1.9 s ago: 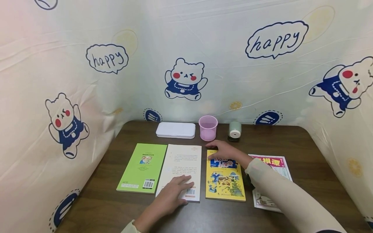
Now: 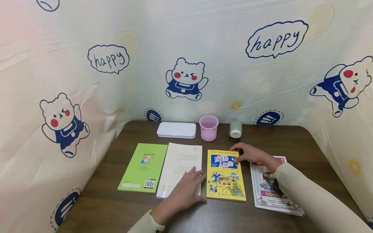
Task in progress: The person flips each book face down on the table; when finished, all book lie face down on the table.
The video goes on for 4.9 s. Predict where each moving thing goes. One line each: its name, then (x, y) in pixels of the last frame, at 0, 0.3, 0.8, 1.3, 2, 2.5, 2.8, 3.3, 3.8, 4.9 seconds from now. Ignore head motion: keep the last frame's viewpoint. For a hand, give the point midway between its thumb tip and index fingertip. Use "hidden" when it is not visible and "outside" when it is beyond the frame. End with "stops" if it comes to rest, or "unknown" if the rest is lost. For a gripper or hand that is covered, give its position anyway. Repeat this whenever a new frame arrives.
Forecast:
yellow book: (225, 175) (225, 175) (225, 175) (225, 173) (227, 172) (228, 170) (226, 169) (227, 168) (227, 168) (225, 166)
left hand: (202, 187) (206, 186) (207, 186) (207, 186) (210, 178) (209, 172) (211, 170) (214, 170) (215, 170) (219, 171)
right hand: (226, 156) (226, 156) (226, 155) (226, 155) (227, 156) (227, 156) (226, 156) (226, 155) (225, 154) (219, 149)

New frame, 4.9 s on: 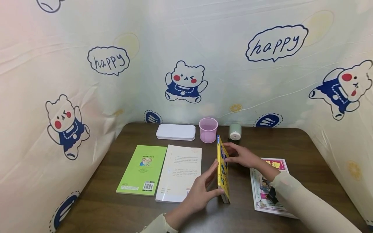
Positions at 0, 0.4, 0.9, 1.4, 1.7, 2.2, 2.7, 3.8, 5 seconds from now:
yellow book: (223, 169) (221, 169) (221, 169) (218, 168) (214, 169) (214, 168) (216, 170) (221, 173) (222, 176)
left hand: (217, 175) (217, 178) (217, 177) (215, 179) (214, 179) (216, 182) (214, 183) (215, 189) (212, 195)
right hand: (218, 152) (216, 150) (215, 144) (212, 139) (210, 140) (212, 142) (215, 142) (224, 147) (228, 156)

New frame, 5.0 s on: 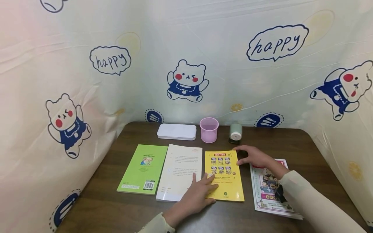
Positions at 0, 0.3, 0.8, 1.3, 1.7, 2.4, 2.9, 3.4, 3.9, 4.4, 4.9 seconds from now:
right hand: (229, 156) (229, 158) (229, 160) (232, 158) (238, 159) (250, 161) (261, 163) (270, 165) stops

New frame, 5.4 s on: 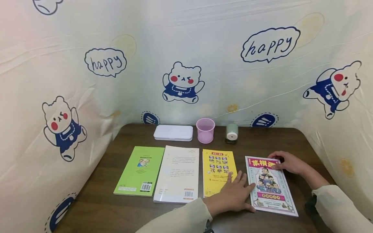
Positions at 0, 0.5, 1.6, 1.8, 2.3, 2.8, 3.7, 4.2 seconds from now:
pale blue book with pink title: (270, 184) (270, 183) (272, 182) (272, 181) (271, 180) (268, 178) (261, 175) (259, 174)
left hand: (253, 198) (253, 198) (259, 188) (260, 186) (262, 184) stops
right hand: (264, 164) (265, 163) (264, 163) (263, 164) (260, 162) (256, 157) (251, 147) (251, 140)

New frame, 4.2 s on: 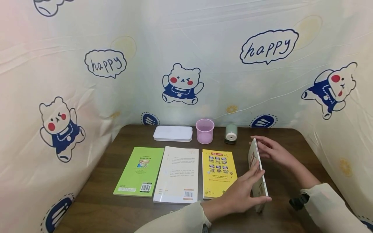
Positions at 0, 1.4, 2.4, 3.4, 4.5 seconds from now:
left hand: (263, 184) (256, 193) (253, 197) (250, 198) (248, 198)
right hand: (250, 141) (257, 143) (263, 150) (259, 158) (258, 159)

